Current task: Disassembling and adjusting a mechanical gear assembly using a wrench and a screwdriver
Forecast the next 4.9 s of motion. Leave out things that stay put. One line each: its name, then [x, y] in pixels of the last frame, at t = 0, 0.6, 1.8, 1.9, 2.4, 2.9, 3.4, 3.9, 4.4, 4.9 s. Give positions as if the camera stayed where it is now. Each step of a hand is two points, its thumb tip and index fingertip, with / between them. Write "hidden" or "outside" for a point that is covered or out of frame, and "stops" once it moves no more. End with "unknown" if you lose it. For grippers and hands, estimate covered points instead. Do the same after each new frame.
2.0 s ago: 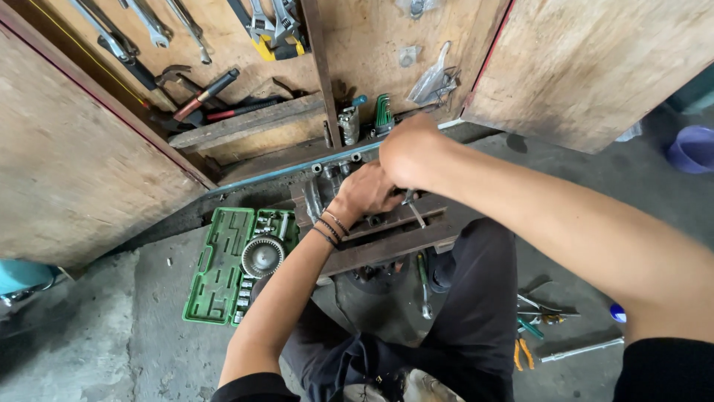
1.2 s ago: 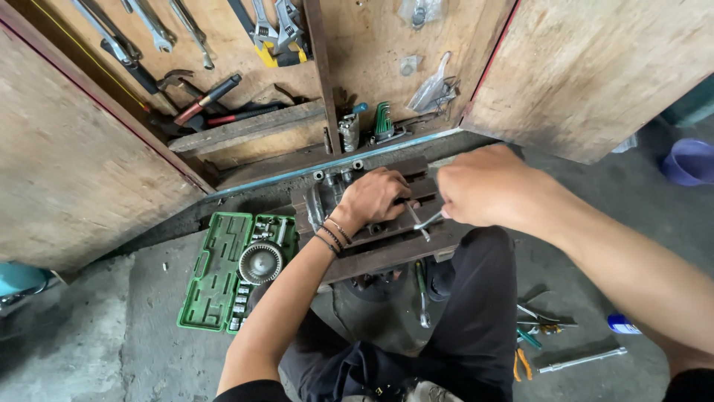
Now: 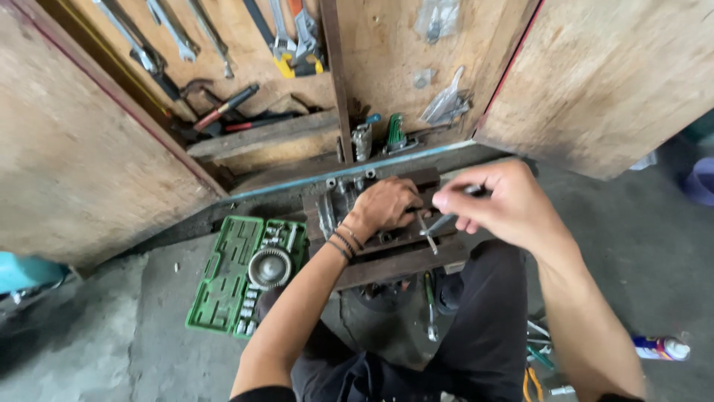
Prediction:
black and silver gear assembly: [351, 205] [348, 204] [355, 207] [355, 209] [351, 207] [352, 210] [364, 210] [368, 209] [370, 211] [360, 213]
silver combination wrench: [448, 216] [424, 206] [425, 244] [427, 245] [427, 261] [418, 245] [416, 221] [422, 234] [430, 250] [419, 212]
left hand: [415, 217]/[415, 208] [412, 206]/[417, 194] [410, 209]/[394, 191] [409, 210]/[393, 192] [407, 209]/[391, 191] [403, 212]/[390, 194] [386, 164]/[372, 173] [384, 162]/[366, 168] [379, 167]/[370, 171] [379, 167]/[362, 168]
right hand: [448, 203]/[443, 201] [385, 194]/[392, 218] [401, 234]/[413, 258] [403, 236]/[417, 261] [403, 249]/[422, 275] [394, 236]/[411, 260] [393, 212]/[405, 236] [399, 226]/[412, 250] [403, 238]/[425, 263] [393, 207]/[408, 230]

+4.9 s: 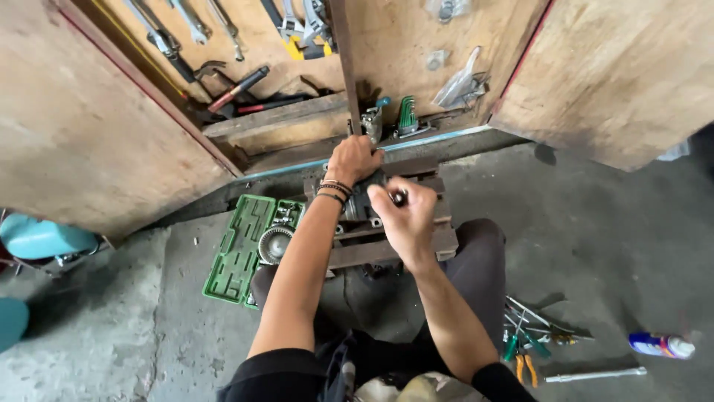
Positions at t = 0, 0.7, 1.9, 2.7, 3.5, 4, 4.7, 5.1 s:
black and silver gear assembly: [359, 199] [368, 195] [366, 190] [347, 185] [347, 183] [347, 179] [361, 184] [360, 183]
long silver hex key: [406, 205] [406, 205] [406, 205] [412, 208] [410, 202] [407, 187] [401, 200] [401, 200]
silver combination wrench: [398, 198] [410, 191] [450, 208] [446, 258] [468, 180] [432, 188] [470, 207] [469, 244]
left hand: [380, 153]/[364, 154] [380, 150]/[368, 157] [384, 141]/[367, 149] [408, 210]/[415, 199] [407, 201]/[413, 191] [408, 201]/[414, 191] [392, 207]/[398, 163] [402, 187]/[392, 167]
right hand: [373, 192]/[386, 215] [394, 139]/[404, 157] [474, 172]/[465, 174] [467, 272]/[459, 262] [455, 200]/[447, 202] [421, 213]/[416, 220] [480, 235]/[474, 237] [503, 266]/[500, 252]

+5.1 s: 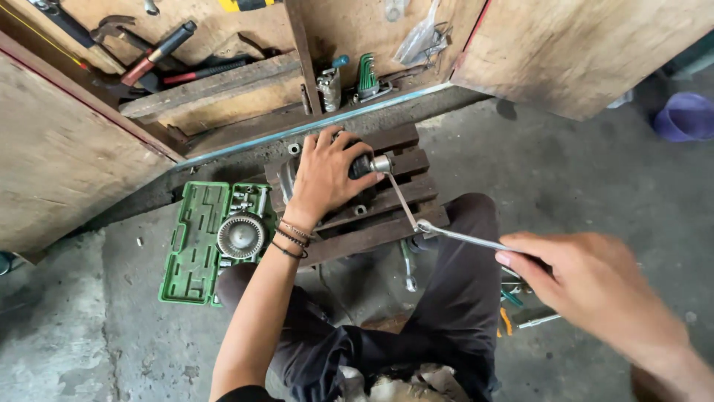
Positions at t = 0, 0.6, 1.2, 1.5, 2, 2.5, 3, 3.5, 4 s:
black and silver gear assembly: [332, 174] [330, 173] [329, 173] [327, 176] [326, 178] [326, 179] [328, 180] [327, 187] [329, 177]
silver combination wrench: [471, 239] [453, 207] [400, 208] [411, 198] [410, 201] [396, 204] [399, 220] [411, 251] [400, 195]
left hand: [382, 175]/[367, 152] [379, 172]/[363, 148] [374, 173]/[362, 153] [374, 165]/[361, 150] [371, 163]/[359, 152] [369, 164]/[361, 153] [372, 163]/[348, 150] [373, 166]/[350, 153] [371, 159]/[350, 148]
right hand: [515, 262]/[507, 245] [488, 203]/[485, 204] [421, 185]/[433, 190] [418, 167]/[440, 179] [463, 152]/[426, 181] [359, 191]/[378, 226] [367, 200]/[395, 238] [376, 239]/[393, 260] [377, 138]/[383, 163]

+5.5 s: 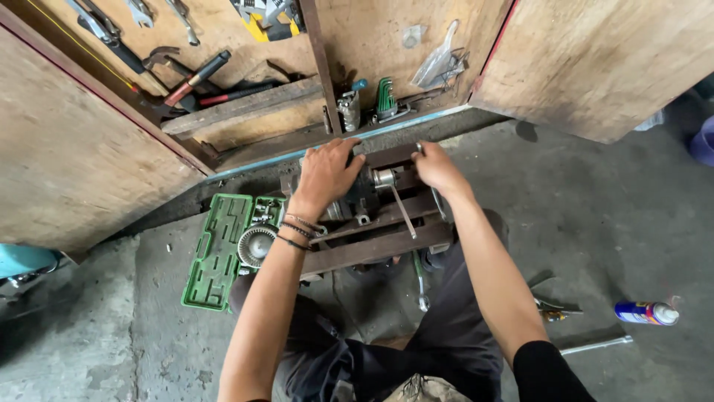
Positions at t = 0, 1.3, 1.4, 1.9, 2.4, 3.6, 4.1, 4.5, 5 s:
black and silver gear assembly: [350, 192] [343, 194] [343, 195] [328, 194] [355, 184] [346, 187] [350, 182] stops
long silver hex key: [403, 210] [404, 216] [404, 217] [377, 231] [399, 228] [352, 201] [349, 198] [347, 190] [354, 195]
silver combination wrench: [434, 192] [412, 183] stops
left hand: [363, 159]/[359, 143] [349, 154]/[348, 161] [354, 155]/[348, 163] [340, 149]/[339, 160] [324, 174]/[336, 149] [345, 225]/[336, 143] [362, 195]/[344, 151] [363, 194]/[334, 151] [368, 193]/[333, 152]
right hand: [413, 154]/[411, 152] [350, 221]/[369, 231] [351, 215]/[364, 220] [329, 211]/[370, 198] [373, 215]/[382, 149] [389, 231]/[384, 199] [356, 207]/[384, 204] [366, 196]/[383, 199] [371, 204]/[386, 204]

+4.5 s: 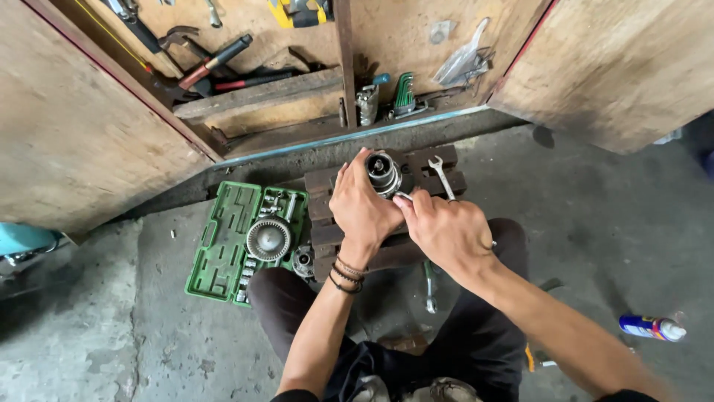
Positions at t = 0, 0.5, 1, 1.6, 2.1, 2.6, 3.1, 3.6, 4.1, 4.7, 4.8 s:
long silver hex key: [405, 197] [405, 198] [404, 199] [426, 169] [438, 171] [425, 176] [426, 180] [426, 177] [420, 176] [425, 181] [424, 184]
left hand: [398, 197]/[372, 150] [403, 196]/[372, 152] [410, 189]/[374, 151] [417, 188]/[375, 145] [417, 209]/[388, 153] [418, 210]/[389, 154] [419, 212]/[391, 157] [415, 212]/[385, 159] [420, 208]/[379, 152] [416, 191]/[377, 158] [416, 191]/[379, 158]
right hand: [407, 200]/[423, 204] [410, 208]/[423, 208] [409, 208]/[417, 211] [440, 181]/[441, 169] [445, 177]/[443, 172] [435, 181]/[424, 178] [440, 187]/[425, 178] [430, 184]/[444, 181] [428, 178]/[437, 183] [429, 193]/[442, 193] [426, 193]/[441, 199]

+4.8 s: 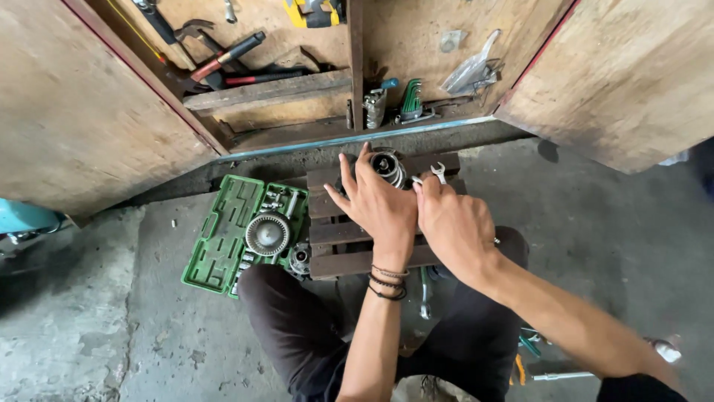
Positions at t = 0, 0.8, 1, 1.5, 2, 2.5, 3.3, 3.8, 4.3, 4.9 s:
black and silver gear assembly: [386, 174] [384, 173] [383, 175] [391, 188] [392, 192] [392, 189] [392, 189] [389, 193] [377, 185] [386, 181]
long silver hex key: [417, 181] [420, 174] [418, 177] [456, 194] [461, 193] [463, 194] [465, 191] [461, 187] [419, 167] [398, 192]
left hand: [410, 188]/[375, 154] [416, 189]/[380, 153] [415, 183]/[376, 151] [422, 178]/[387, 145] [405, 169]/[394, 150] [411, 168]/[394, 146] [413, 167]/[393, 148] [395, 180]/[376, 123] [379, 223]/[357, 153] [411, 212]/[356, 173]
right hand: [419, 190]/[434, 196] [434, 195]/[441, 191] [434, 202]/[438, 190] [518, 198]/[501, 184] [478, 167]/[416, 151] [499, 186]/[457, 158] [490, 175]/[465, 149] [466, 198]/[474, 174] [423, 173]/[425, 175] [408, 194]/[407, 198]

